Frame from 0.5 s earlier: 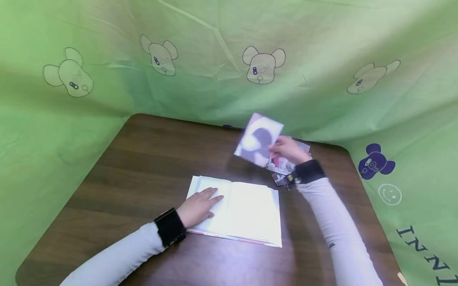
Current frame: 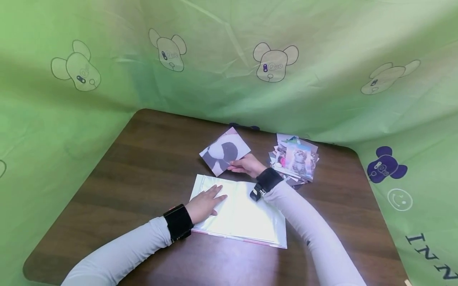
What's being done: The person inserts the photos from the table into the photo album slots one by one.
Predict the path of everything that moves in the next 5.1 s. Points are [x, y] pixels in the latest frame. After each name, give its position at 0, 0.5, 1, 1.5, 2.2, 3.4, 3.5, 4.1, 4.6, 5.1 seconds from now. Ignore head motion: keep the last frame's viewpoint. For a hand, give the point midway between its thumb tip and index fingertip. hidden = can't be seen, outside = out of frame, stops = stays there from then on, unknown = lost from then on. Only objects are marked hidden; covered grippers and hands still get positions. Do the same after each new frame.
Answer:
black and white panda photo: [225, 152] [220, 159] [219, 174] [218, 189] [218, 200] stops
pastel kitten photo: [298, 160] [298, 160] [298, 160] [298, 160] [298, 160] [300, 162] [300, 162] [302, 162] [289, 145] [258, 159]
left hand: [221, 209] [221, 208] [223, 215] [226, 232] [227, 236] [225, 233] [225, 233] [236, 228] [252, 220] [252, 221]
right hand: [231, 163] [229, 170] [230, 177] [226, 169] [225, 183] unknown

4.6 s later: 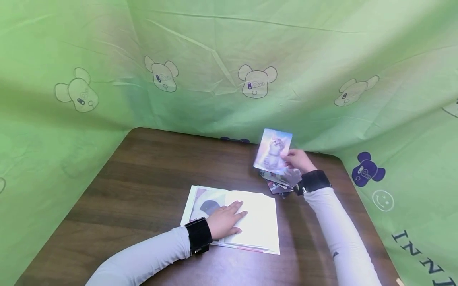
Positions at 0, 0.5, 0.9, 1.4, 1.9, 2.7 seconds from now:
pastel kitten photo: [273, 152] [246, 166] [248, 166] [247, 167] [252, 177] [246, 190]
right hand: [285, 160] [254, 179] [257, 179] [255, 181] [264, 186] [253, 172]

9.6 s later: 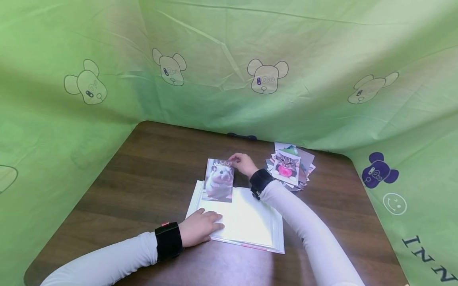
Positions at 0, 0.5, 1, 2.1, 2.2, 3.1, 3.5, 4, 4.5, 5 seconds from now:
crowned white cat photo: [219, 180] [215, 196] [213, 202] stops
tabby cat with pink heart photo: [286, 168] [286, 168] [286, 168] [286, 167] [286, 167] [286, 169] [284, 168] [291, 164] [261, 163] [258, 162]
left hand: [217, 237] [216, 237] [216, 240] [216, 235] [216, 236] [228, 230] [234, 234] [249, 227] stops
right hand: [228, 165] [227, 180] [225, 184] [282, 160] [294, 162] [297, 172] [292, 173] [302, 164] [268, 174] [266, 173]

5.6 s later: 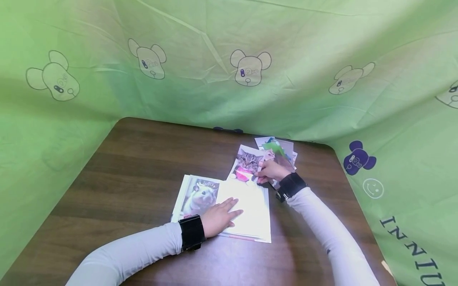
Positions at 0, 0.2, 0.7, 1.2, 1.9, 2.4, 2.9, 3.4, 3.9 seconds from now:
tabby cat with pink heart photo: [247, 167] [242, 172] [239, 175] [238, 195] [239, 206] [238, 205] hidden hidden hidden
left hand: [239, 222] [239, 222] [235, 236] [235, 234] [236, 233] [234, 228] [209, 202] [183, 213] [188, 211]
right hand: [257, 177] [254, 180] [247, 161] [248, 177] [246, 185] [249, 182] [226, 184] [277, 158] [286, 161]

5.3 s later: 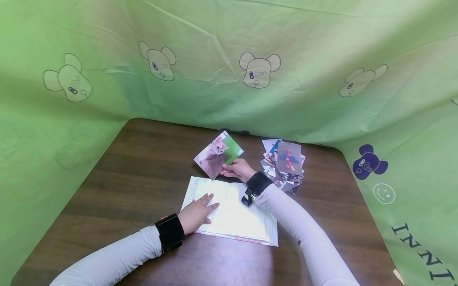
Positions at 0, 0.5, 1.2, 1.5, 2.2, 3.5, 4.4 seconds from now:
kitten on green background photo: [218, 155] [215, 158] [212, 175] [212, 175] [209, 200] [208, 205] [208, 205]
left hand: [214, 217] [214, 218] [214, 226] [213, 229] [213, 229] [213, 229] [242, 220]
right hand: [222, 168] [220, 170] [221, 179] [223, 159] [218, 181] [288, 158] unknown

